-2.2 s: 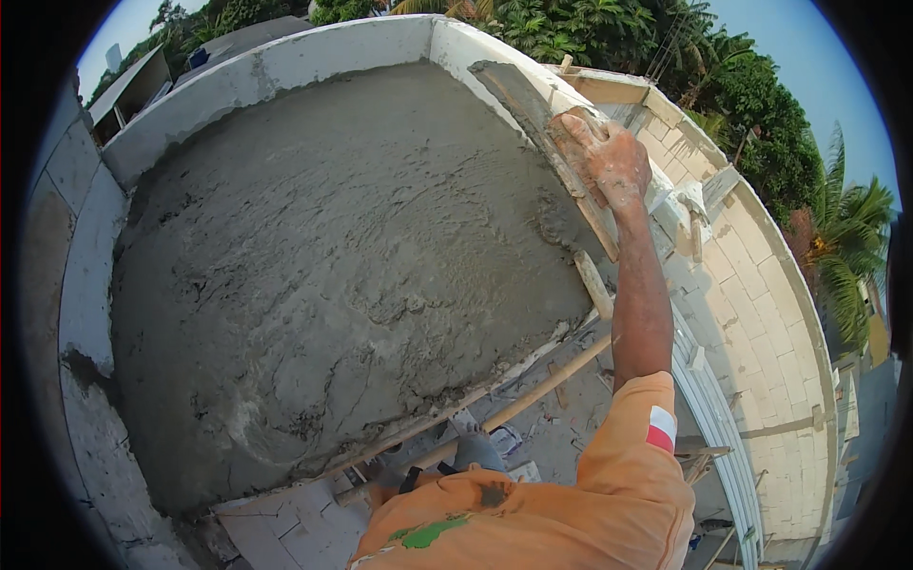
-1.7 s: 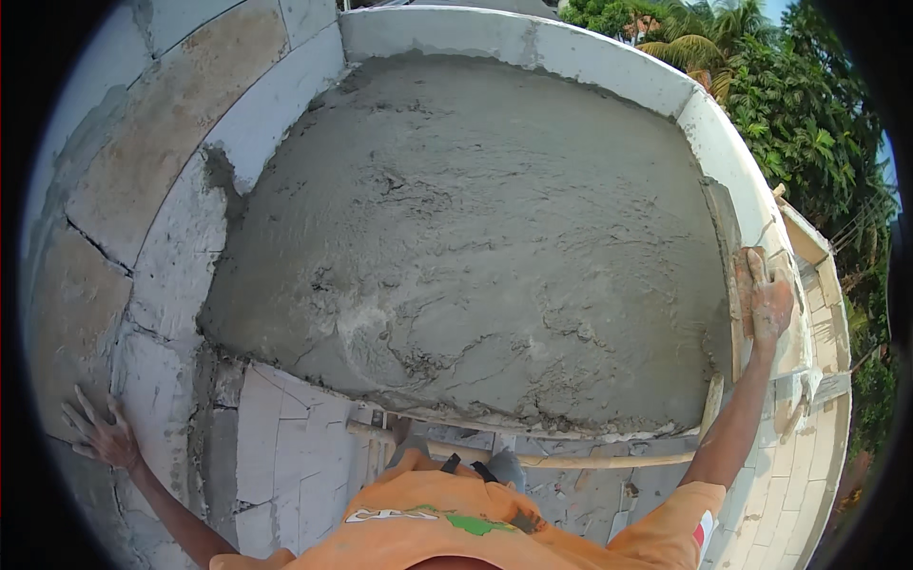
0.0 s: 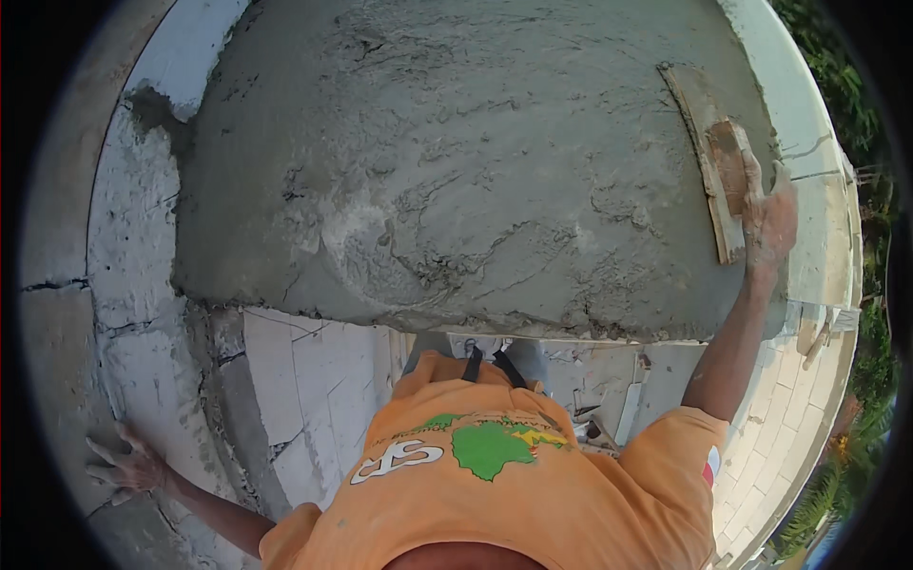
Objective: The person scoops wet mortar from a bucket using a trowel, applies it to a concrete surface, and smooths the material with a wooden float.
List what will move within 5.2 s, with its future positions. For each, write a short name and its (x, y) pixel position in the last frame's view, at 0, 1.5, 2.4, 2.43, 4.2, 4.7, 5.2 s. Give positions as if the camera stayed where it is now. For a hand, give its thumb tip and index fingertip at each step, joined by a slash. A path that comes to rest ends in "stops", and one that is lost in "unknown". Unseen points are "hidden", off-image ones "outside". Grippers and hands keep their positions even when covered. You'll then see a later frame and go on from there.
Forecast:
wooden float with block handle: (713, 160) (713, 165) (713, 165) (713, 165) (707, 164) (612, 177) (522, 176)
right hand: (748, 164)/(772, 168) (759, 330)/(773, 338) (730, 379)/(736, 383) (730, 379)/(737, 384) (708, 158)/(742, 144) (623, 186)/(671, 148) (518, 190)/(562, 126)

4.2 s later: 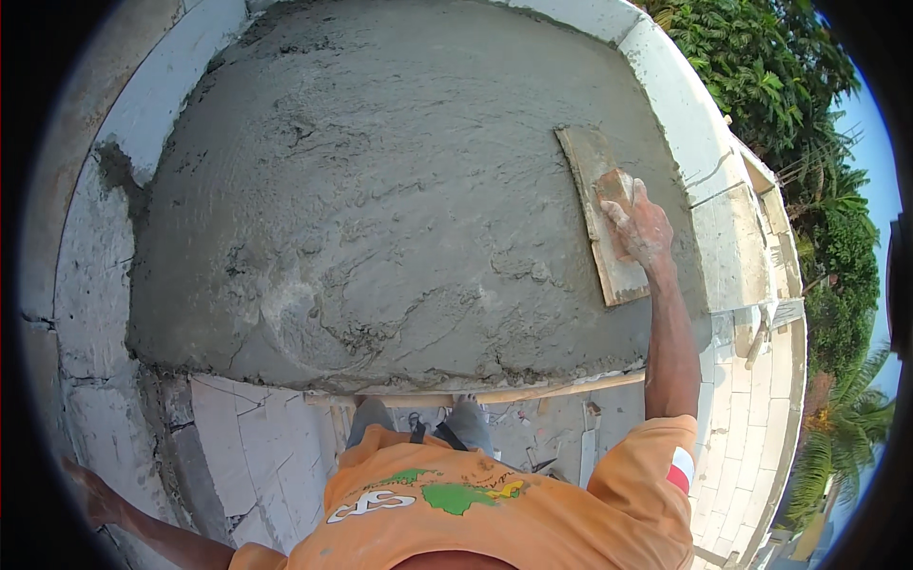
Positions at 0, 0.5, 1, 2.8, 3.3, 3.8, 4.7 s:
wooden float with block handle: (606, 211) (514, 239) (431, 248) (383, 246) (381, 301) (518, 232) (304, 257)
right hand: (604, 206)/(637, 186) (520, 245)/(563, 204) (426, 260)/(460, 201) (407, 289)/(402, 209) (422, 332)/(400, 268) (534, 270)/(551, 210) (320, 275)/(278, 228)

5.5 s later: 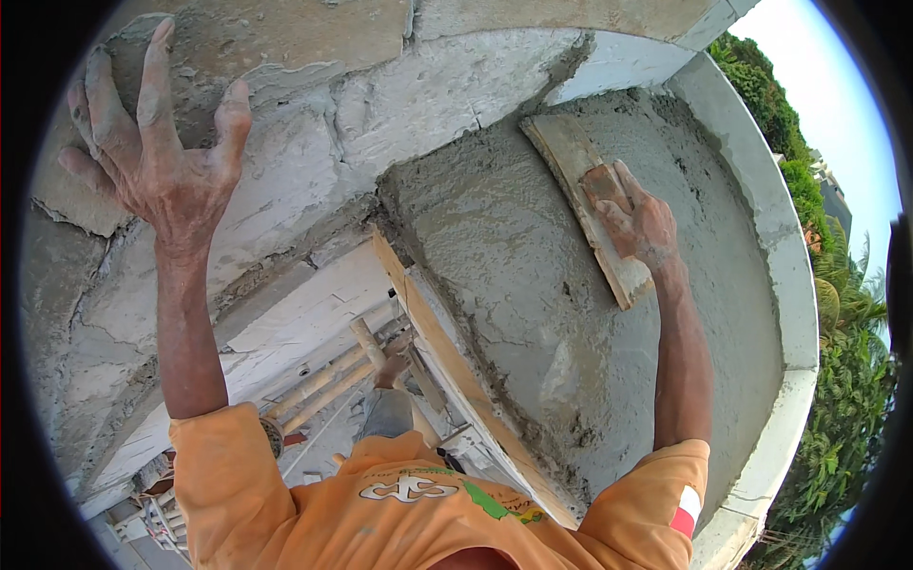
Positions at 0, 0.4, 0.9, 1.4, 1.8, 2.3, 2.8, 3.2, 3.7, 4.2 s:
wooden float with block handle: (592, 204) (555, 239) (549, 292) (577, 374) (617, 338) (632, 401) (611, 372) (653, 339) (668, 276) (711, 305)
right hand: (599, 210)/(622, 166) (577, 257)/(591, 196) (577, 323)/(582, 263) (606, 419)/(618, 371) (635, 380)/(664, 334) (636, 443)/(664, 406) (613, 418)/(640, 379) (654, 373)/(682, 335) (662, 292)/(685, 257) (715, 302)/(742, 290)

